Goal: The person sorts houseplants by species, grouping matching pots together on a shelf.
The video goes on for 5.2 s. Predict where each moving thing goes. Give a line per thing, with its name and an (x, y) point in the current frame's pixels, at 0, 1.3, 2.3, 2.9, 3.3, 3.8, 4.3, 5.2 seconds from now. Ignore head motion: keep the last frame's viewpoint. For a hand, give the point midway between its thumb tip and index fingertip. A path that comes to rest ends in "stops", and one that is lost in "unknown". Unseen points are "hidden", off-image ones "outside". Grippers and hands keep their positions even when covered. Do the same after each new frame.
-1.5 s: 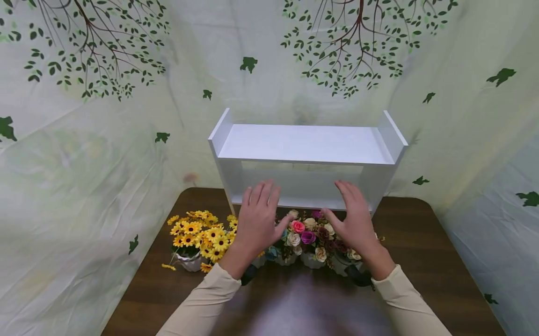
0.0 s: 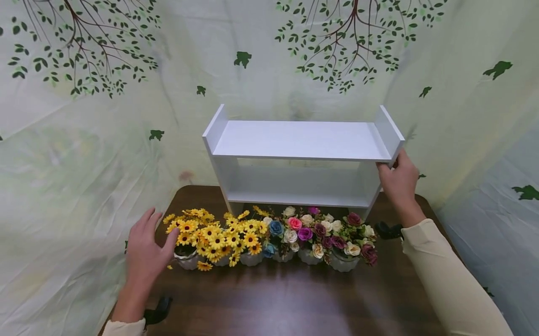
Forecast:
white pot of golden sunflowers with twine: (184, 240) (186, 237) (185, 235) (161, 211) (171, 188) (220, 143) (257, 92) (327, 97)
left hand: (162, 223) (177, 247) (180, 245) (156, 220) (167, 197) (215, 158) (248, 111) (314, 112)
right hand: (375, 152) (378, 156) (376, 154) (377, 154) (376, 155) (375, 155) (375, 155) (375, 165)

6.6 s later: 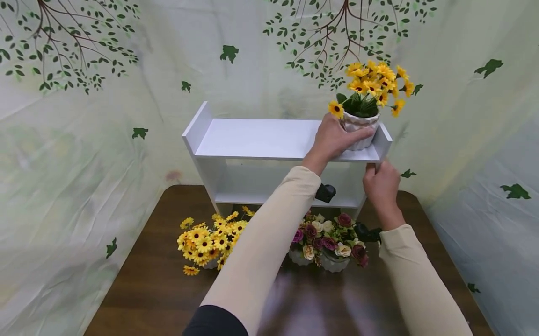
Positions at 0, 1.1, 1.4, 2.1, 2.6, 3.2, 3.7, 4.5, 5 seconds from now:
white pot of yellow sunflowers: (202, 245) (202, 245) (202, 245) (202, 244) (201, 245) (182, 247) (158, 230) (187, 135) (237, 65)
left hand: (353, 126) (207, 286) (188, 268) (200, 251) (200, 252) (184, 253) (165, 239) (198, 152) (240, 93)

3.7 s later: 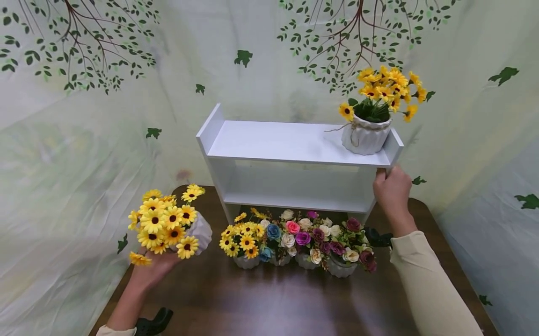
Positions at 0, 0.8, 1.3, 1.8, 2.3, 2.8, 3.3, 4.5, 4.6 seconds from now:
white pot of yellow sunflowers: (171, 227) (205, 135) (254, 68) (303, 102) (306, 105) (311, 108) stops
left hand: (176, 237) (214, 151) (255, 96) (296, 117) (299, 120) (302, 123) (300, 123) (219, 257) (225, 252)

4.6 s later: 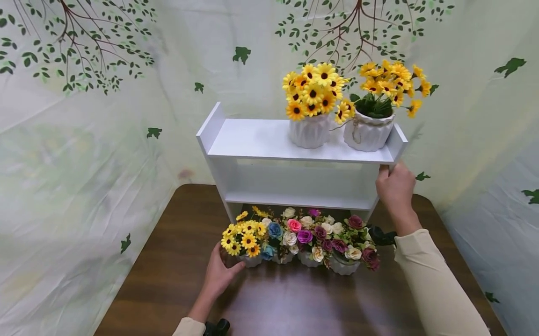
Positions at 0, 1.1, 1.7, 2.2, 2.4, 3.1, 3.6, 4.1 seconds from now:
white pot of yellow sunflowers: (247, 239) (239, 237) (205, 214) (193, 159) (195, 104) (247, 66) (254, 93) (257, 98)
left hand: (227, 250) (234, 249) (207, 227) (204, 173) (209, 129) (240, 93) (244, 114) (245, 116)

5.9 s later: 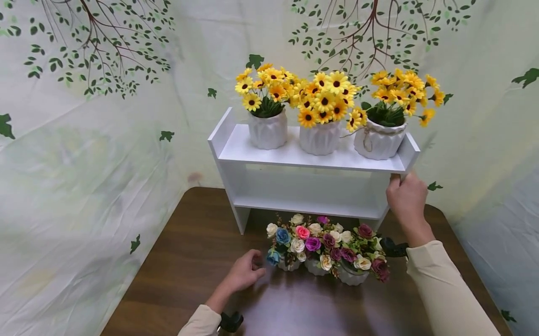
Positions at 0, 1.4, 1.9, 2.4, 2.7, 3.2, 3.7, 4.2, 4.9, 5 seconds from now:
white pot of blue, pink and cream roses: (290, 244) hidden (272, 246) (259, 228) (262, 222) (283, 204) (306, 191) (323, 186) (342, 184) (344, 184)

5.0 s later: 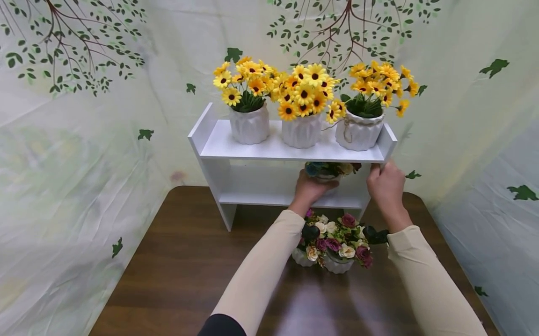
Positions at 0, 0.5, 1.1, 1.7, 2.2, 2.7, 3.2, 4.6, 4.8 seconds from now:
white pot of purple and cream roses: (308, 239) (308, 239) (308, 239) (308, 239) (306, 240) (305, 240) (303, 241) (273, 233) (265, 223)
left hand: (315, 172) (320, 173) (300, 184) (277, 248) (300, 247) (301, 249) (297, 252) (264, 246) (255, 239)

